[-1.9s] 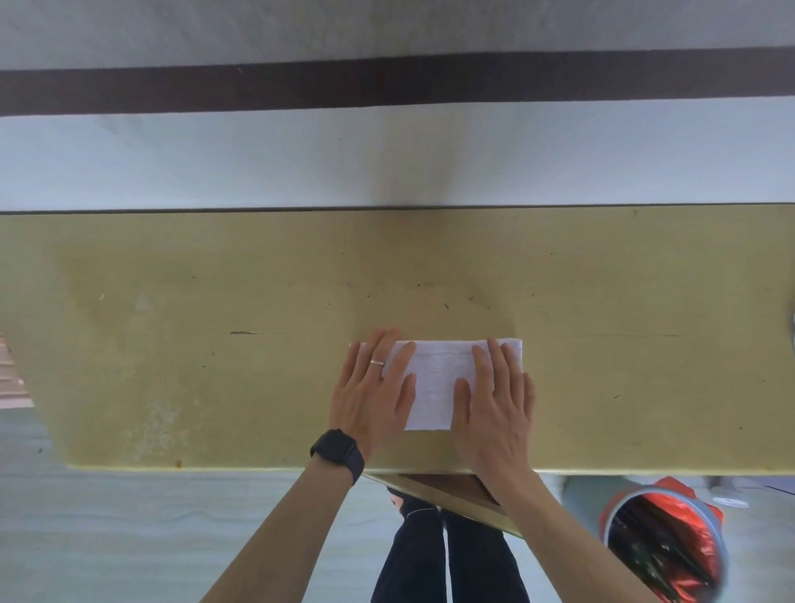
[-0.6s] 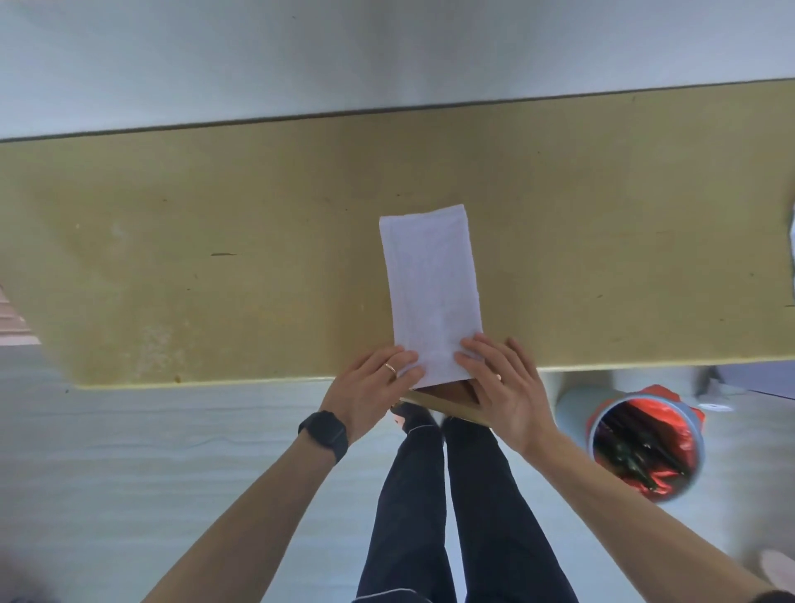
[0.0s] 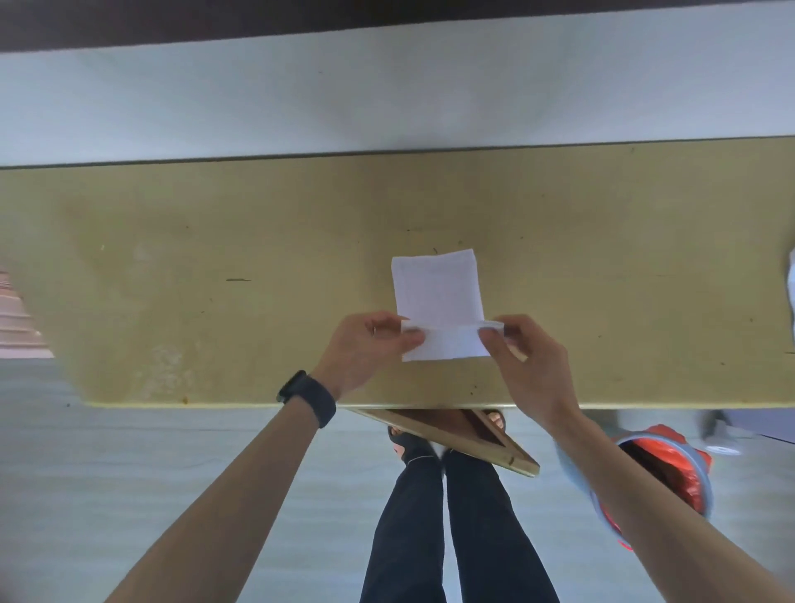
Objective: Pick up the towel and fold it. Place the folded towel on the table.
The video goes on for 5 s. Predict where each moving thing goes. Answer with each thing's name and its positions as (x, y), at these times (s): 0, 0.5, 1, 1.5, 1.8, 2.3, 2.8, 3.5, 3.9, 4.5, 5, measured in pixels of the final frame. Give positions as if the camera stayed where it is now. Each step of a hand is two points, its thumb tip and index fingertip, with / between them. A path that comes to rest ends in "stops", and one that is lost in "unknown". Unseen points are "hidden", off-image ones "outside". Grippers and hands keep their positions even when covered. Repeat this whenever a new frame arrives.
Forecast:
white towel: (441, 311) (436, 288) (435, 283) (433, 291) (433, 291) (437, 321) (425, 345) outside hidden hidden hidden
left hand: (423, 333)/(413, 330) (402, 260)/(399, 268) (399, 253)/(388, 267) (427, 305)/(415, 264) (428, 321)/(417, 278) (415, 311)/(393, 305) (405, 343)/(384, 329) outside unknown
right hand: (485, 330)/(486, 328) (478, 257)/(474, 262) (471, 247)/(476, 258) (452, 290)/(464, 256) (452, 309)/(466, 270) (454, 313)/(482, 304) (450, 325)/(452, 317) outside unknown

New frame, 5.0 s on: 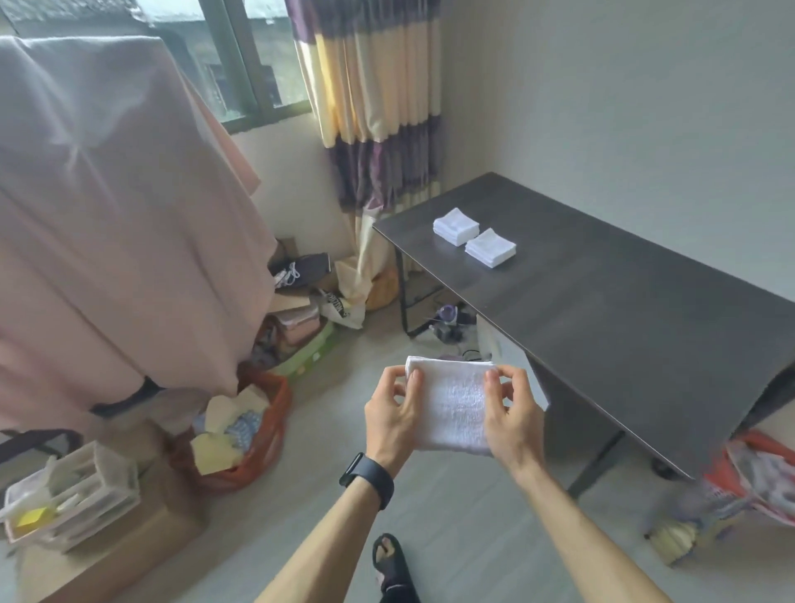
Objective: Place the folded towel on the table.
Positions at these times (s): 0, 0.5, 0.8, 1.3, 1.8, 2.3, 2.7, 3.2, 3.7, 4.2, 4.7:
white towel: (451, 404) (428, 280) (446, 241) (481, 217) (489, 232) (489, 236) (489, 237) (489, 237) hidden hidden hidden
left hand: (416, 369)/(420, 380) (410, 266)/(414, 280) (434, 228)/(433, 241) (477, 206)/(475, 216) (483, 224)/(483, 228) (486, 227)/(486, 227) (486, 244)/(495, 236) (503, 237)/(523, 228) (598, 303)/(651, 312) unknown
right hand: (491, 375)/(488, 380) (459, 269)/(456, 278) (472, 239)/(470, 246) (505, 218)/(503, 225) (510, 234)/(509, 240) (510, 236)/(519, 245) (494, 243)/(507, 244) (513, 239)/(524, 241) (555, 308)/(585, 335) unknown

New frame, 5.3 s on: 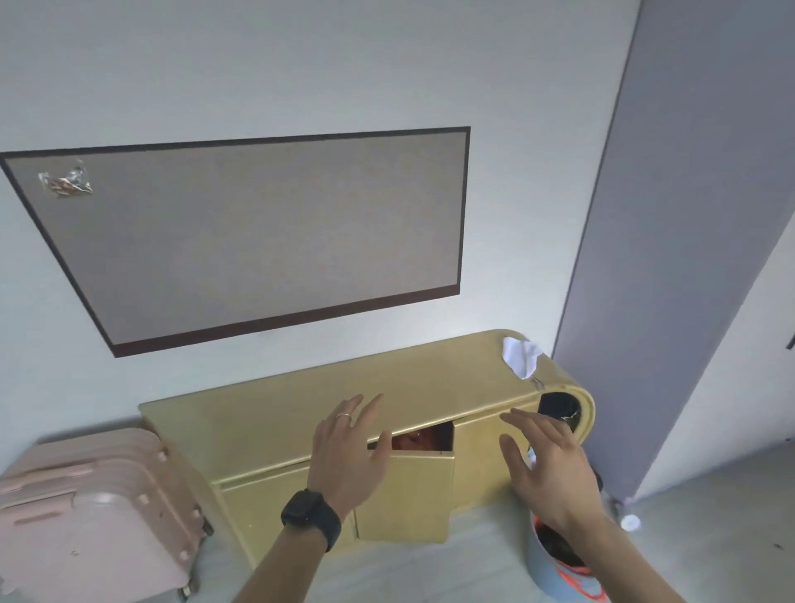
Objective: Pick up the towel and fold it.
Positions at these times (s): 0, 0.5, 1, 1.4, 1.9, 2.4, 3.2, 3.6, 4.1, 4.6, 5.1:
white towel: (522, 357) (522, 357) (522, 357) (517, 357) (442, 368) (395, 357) (376, 337) (385, 395) stops
left hand: (386, 431)/(381, 392) (411, 356)/(406, 339) (440, 371)/(435, 363) (433, 392)/(428, 378) (435, 357)/(436, 362) (371, 344)/(370, 354) (340, 344)/(343, 343) (356, 435)/(361, 426) (351, 387)/(351, 389) stops
right hand: (505, 442)/(501, 422) (482, 368)/(483, 359) (504, 366)/(512, 365) (510, 381)/(508, 378) (445, 354)/(439, 357) (419, 335)/(415, 337) (406, 328)/(404, 329) (425, 395)/(423, 402) (410, 375)/(411, 378) (410, 378)/(407, 380) (408, 377)/(412, 374)

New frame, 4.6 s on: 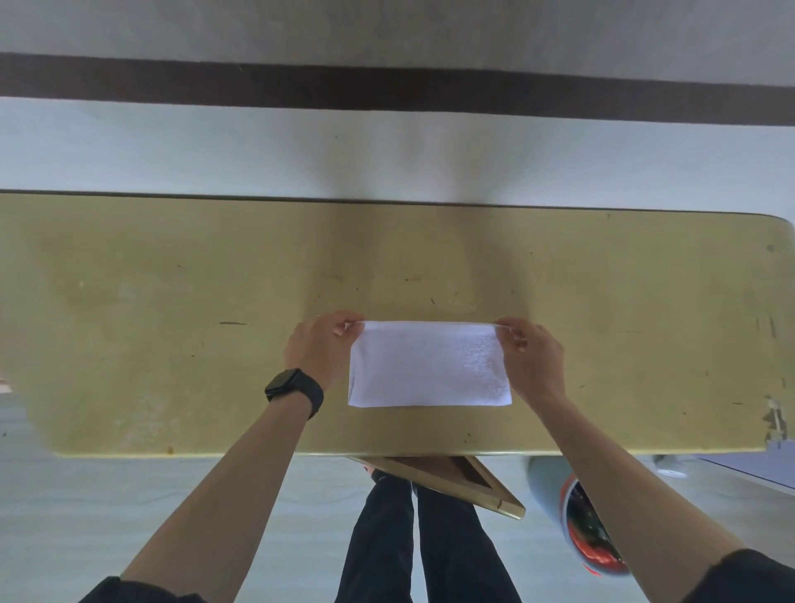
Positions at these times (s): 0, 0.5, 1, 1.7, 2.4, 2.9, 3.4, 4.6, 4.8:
white towel: (430, 364) (428, 363) (427, 358) (432, 370) (431, 351) (426, 338) (428, 338) (369, 383) outside
left hand: (355, 321)/(362, 317) (358, 329)/(354, 310) (397, 375)/(392, 335) (388, 444)/(411, 429) (402, 337)/(395, 335) (392, 304)/(384, 304) (417, 349)/(409, 308) (334, 411)/(298, 376) outside
right hand: (505, 329)/(497, 324) (501, 334)/(512, 317) (459, 354)/(474, 326) (455, 455)/(448, 424) (463, 335)/(467, 332) (460, 298)/(461, 304) (443, 342)/(452, 308) (407, 354)/(410, 350) outside

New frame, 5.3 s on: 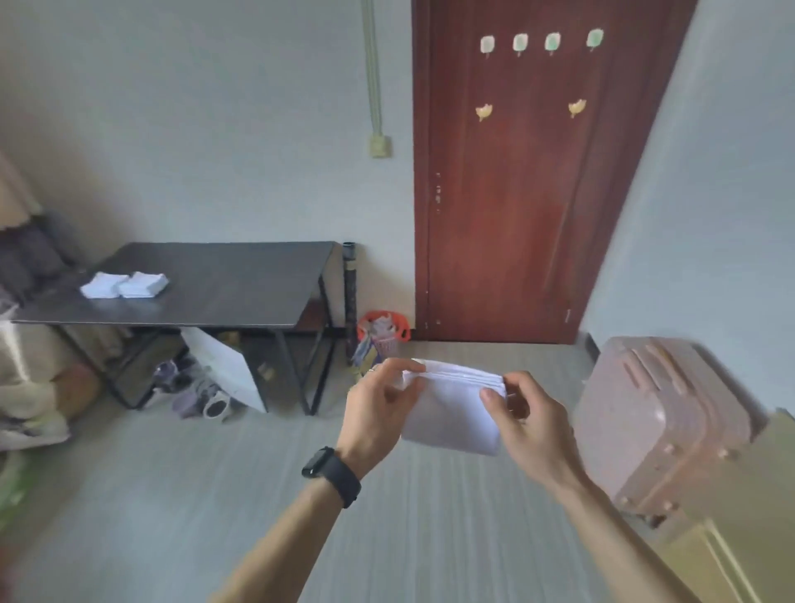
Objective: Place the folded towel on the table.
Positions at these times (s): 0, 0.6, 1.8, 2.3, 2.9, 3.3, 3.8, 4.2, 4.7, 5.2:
white towel: (452, 408) (191, 308) (65, 274) (80, 272) (102, 286) (100, 286) (100, 286) (100, 286) (103, 285) (112, 272)
left hand: (422, 381)/(426, 377) (161, 300)/(161, 290) (44, 266)/(46, 262) (64, 264)/(68, 262) (94, 272)/(97, 270) (91, 280)/(99, 273) (93, 280)/(99, 270) (83, 280)/(85, 269) (90, 292)/(95, 277) (100, 278)/(104, 264)
right hand: (484, 396)/(494, 399) (205, 291)/(212, 289) (75, 261)/(77, 260) (88, 263)/(90, 264) (115, 272)/(116, 275) (98, 270)/(112, 271) (100, 276)/(114, 271) (121, 283)/(136, 274) (133, 296)/(139, 285) (137, 281)/(141, 271)

